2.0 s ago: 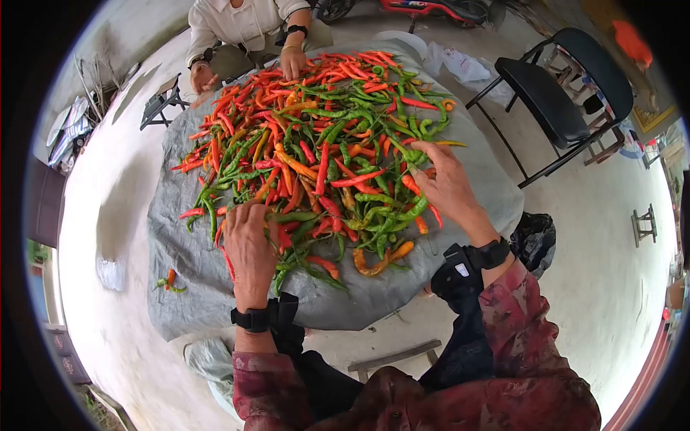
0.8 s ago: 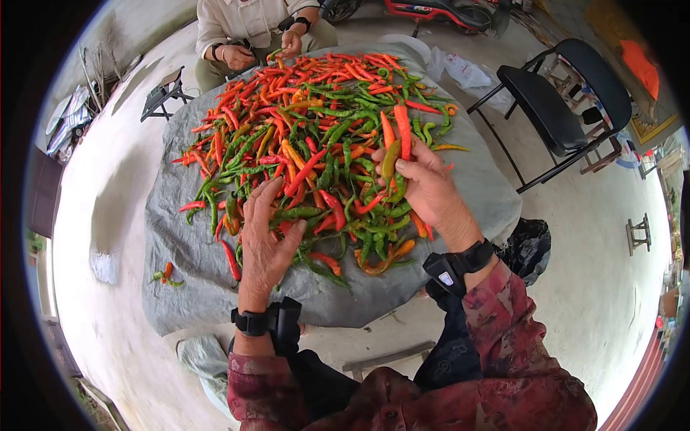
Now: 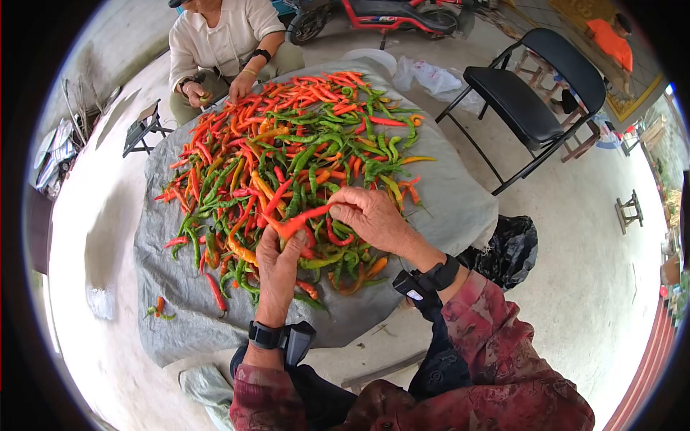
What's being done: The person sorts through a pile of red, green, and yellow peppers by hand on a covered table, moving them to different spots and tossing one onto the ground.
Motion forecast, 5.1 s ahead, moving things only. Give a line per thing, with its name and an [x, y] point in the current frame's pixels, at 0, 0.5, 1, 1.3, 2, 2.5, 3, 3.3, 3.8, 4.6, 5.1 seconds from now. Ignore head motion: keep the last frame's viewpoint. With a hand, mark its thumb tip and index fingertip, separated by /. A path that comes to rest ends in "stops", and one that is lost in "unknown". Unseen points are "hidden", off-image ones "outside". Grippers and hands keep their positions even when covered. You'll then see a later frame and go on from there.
slender red pepper: [312, 214] [367, 131] hidden hidden hidden hidden hidden hidden hidden hidden hidden
tapered orange-red pepper: [284, 230] [283, 243] [288, 227] [317, 159] hidden hidden hidden hidden hidden hidden hidden
light green pepper: [321, 261] [321, 261] [321, 261] [321, 261] [295, 258] hidden hidden hidden hidden hidden hidden
plump red pepper: [302, 233] [302, 233] [302, 233] [302, 233] [302, 233] [302, 233] [302, 233] [302, 233] [302, 233] [302, 233] [294, 244]
left hand: [301, 230]/[300, 222] [284, 240]/[289, 234] [290, 245]/[290, 226] [284, 251]/[283, 226] [253, 238]/[256, 221] [225, 238]/[237, 230] [233, 242]/[246, 236] [249, 239]/[263, 236] [267, 238]/[281, 235] [258, 237]/[264, 230] [238, 248]/[244, 240]
right hand: [330, 211]/[333, 207] [372, 151]/[358, 159] [306, 246]/[311, 239] [322, 183]/[318, 185] [319, 258]/[313, 243] [338, 160]/[333, 161] [292, 227]/[297, 214] [289, 230]/[295, 215] [384, 147]/[369, 148] [314, 229]/[316, 224] [300, 252]/[314, 242]

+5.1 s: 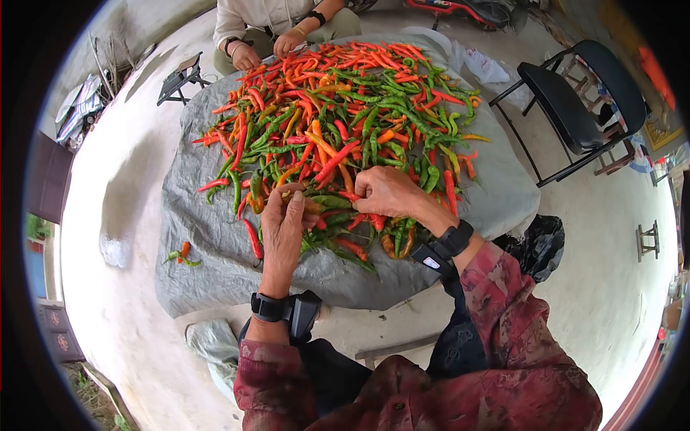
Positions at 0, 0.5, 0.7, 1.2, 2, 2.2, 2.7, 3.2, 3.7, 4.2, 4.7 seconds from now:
plump red pepper: [351, 197] [391, 128] [415, 106] [418, 116] stops
long red pepper: [337, 161] [337, 161] [337, 161] [326, 173] [378, 176] [390, 159] [451, 193] [449, 165] [380, 112] hidden hidden
yellow-orange pepper: hidden hidden hidden hidden [318, 191] [331, 195] [327, 196] [353, 190] [349, 196] [352, 198] [357, 196]
thick green pepper: hidden hidden hidden hidden hidden hidden [433, 187] [433, 187] [433, 187] [433, 187] [427, 137]
left hand: [297, 191]/[302, 185] [327, 191]/[330, 184] [328, 194]/[331, 187] [330, 204]/[332, 196] [320, 179]/[327, 180] [328, 180]/[338, 187] [327, 183]/[337, 185] [362, 186]/[363, 186] [356, 190]/[358, 189] [362, 192]/[361, 190] [365, 191]/[363, 190]
right hand: [357, 206]/[372, 198] [410, 119]/[406, 123] [414, 121]/[403, 124] [341, 174]/[322, 143] [365, 197]/[359, 180] [390, 156]/[378, 164] [442, 157]/[446, 158] [450, 166]/[448, 146] [437, 126]/[431, 114] [442, 191]/[436, 180] [442, 159]/[447, 153]

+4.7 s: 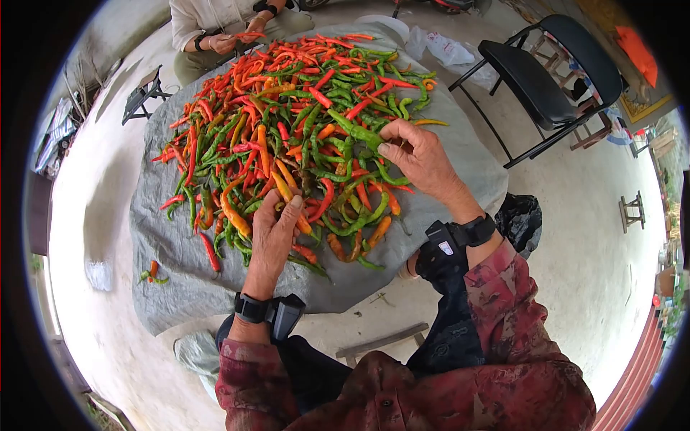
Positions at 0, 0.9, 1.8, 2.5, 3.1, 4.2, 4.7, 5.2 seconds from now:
bunch of curled red and yellow-green peppers: hidden hidden hidden hidden hidden hidden [357, 145] [377, 147]
left hand: [298, 195]/[300, 193] [298, 196]/[301, 192] [295, 202]/[297, 199] [301, 203]/[301, 200] [294, 207]/[294, 204] [294, 209]/[293, 206] [300, 207]/[299, 204] [307, 208]/[306, 203]
right hand: [380, 151]/[386, 143] [389, 145]/[387, 152] [362, 180]/[364, 166] [355, 199]/[355, 193] [353, 160]/[349, 152] [348, 166]/[341, 158] [363, 139]/[354, 140] [380, 143]/[375, 144]

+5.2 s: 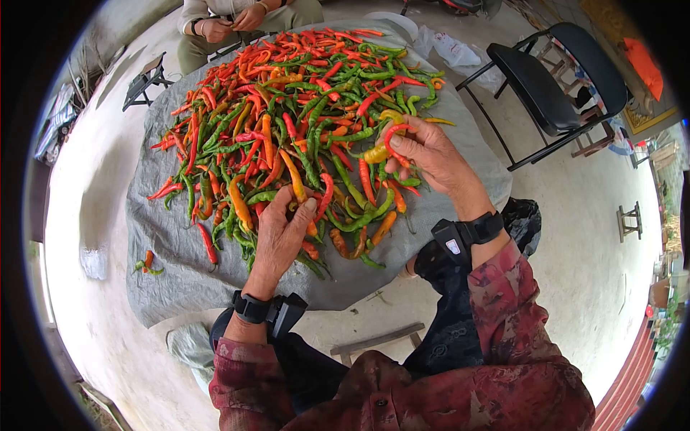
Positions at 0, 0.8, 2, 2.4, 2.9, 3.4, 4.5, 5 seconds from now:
yellow-orange pepper: [302, 197] [298, 199] [299, 195] [287, 197] [278, 207] [255, 202] [305, 193] [306, 195]
bunch of orange peppers: hidden hidden hidden hidden hidden [317, 113] [431, 115] [397, 110]
left hand: [313, 201]/[310, 196] [308, 204]/[306, 199] [309, 203]/[307, 197] [299, 200]/[298, 193] [287, 212]/[286, 205] [263, 203]/[265, 197] [314, 198]/[310, 196] [316, 200]/[309, 199]
right hand: [392, 138]/[386, 139] [367, 160]/[362, 153] [363, 128]/[361, 121] [296, 163]/[292, 138] [287, 167]/[266, 146] [319, 130]/[317, 116] [441, 116]/[438, 110] [410, 100]/[405, 98]

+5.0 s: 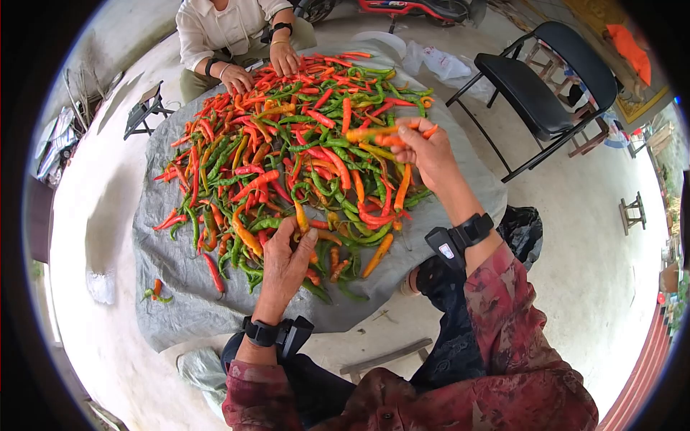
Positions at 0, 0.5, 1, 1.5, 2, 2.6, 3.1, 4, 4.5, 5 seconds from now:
yellow-orange pepper: [304, 226] [303, 229] [303, 227] [300, 228] [286, 228] [263, 236] [322, 206] [253, 216] [272, 216] [292, 220]
handful of red, green and orange peppers: hidden hidden hidden hidden hidden hidden [315, 161] [376, 144] [403, 151] [400, 150]
left hand: [313, 230]/[307, 229] [311, 234]/[307, 230] [313, 233]/[307, 228] [311, 233]/[304, 232] [297, 235]/[291, 231] [270, 237]/[270, 232] [327, 218]/[324, 215] [249, 209]/[263, 205] [266, 208]/[279, 207] [294, 211]/[305, 211]
right hand: [397, 126]/[393, 123] [374, 138]/[375, 132] [389, 162]/[390, 156] [356, 123]/[370, 95] [341, 170]/[339, 145] [330, 170]/[316, 148] [322, 181]/[314, 153] [374, 134]/[378, 123] [410, 143]/[410, 135] [407, 145]/[402, 136]

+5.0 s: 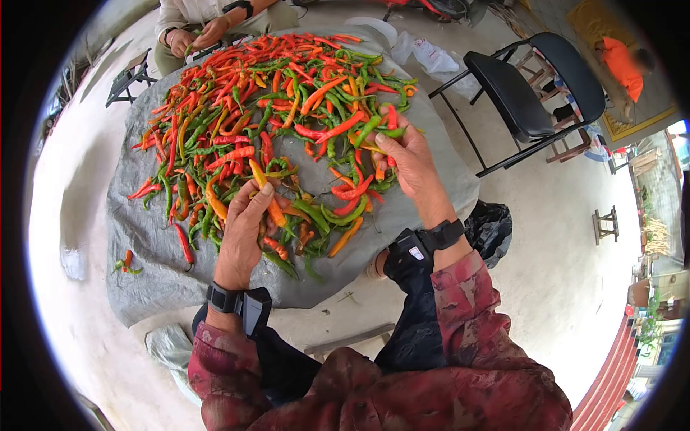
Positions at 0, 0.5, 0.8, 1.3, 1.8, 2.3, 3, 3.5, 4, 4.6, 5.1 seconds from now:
yellow-orange pepper: [265, 191] [279, 187] [275, 190] [291, 190] [288, 192] [282, 193] [293, 207] [291, 204] [303, 205] [283, 204] [272, 201]
handful of red, green and orange peppers: [377, 131] [343, 139] [336, 131] hidden hidden hidden hidden hidden hidden hidden hidden
long orange pepper: hidden [315, 152] [313, 155] [313, 155] [313, 155] [313, 155] [313, 155] [313, 155] [313, 155] [313, 155] [336, 120]
left hand: [268, 182]/[278, 183] [279, 180]/[289, 177] [276, 185]/[288, 179] [295, 188]/[304, 184] [295, 187]/[301, 186] [289, 190]/[294, 190] [302, 207]/[309, 204] [300, 203]/[304, 203] [313, 206]/[316, 202] [289, 201]/[295, 197] [280, 200]/[285, 196]
right hand: [385, 128]/[381, 118] [353, 136]/[346, 126] [351, 136]/[348, 114] [353, 150]/[354, 123] [414, 95]/[419, 85] [389, 86]/[395, 74] [373, 114]/[378, 109] [383, 142]/[383, 134] [378, 183]/[370, 164] [332, 180]/[316, 160] [354, 105]/[349, 107]

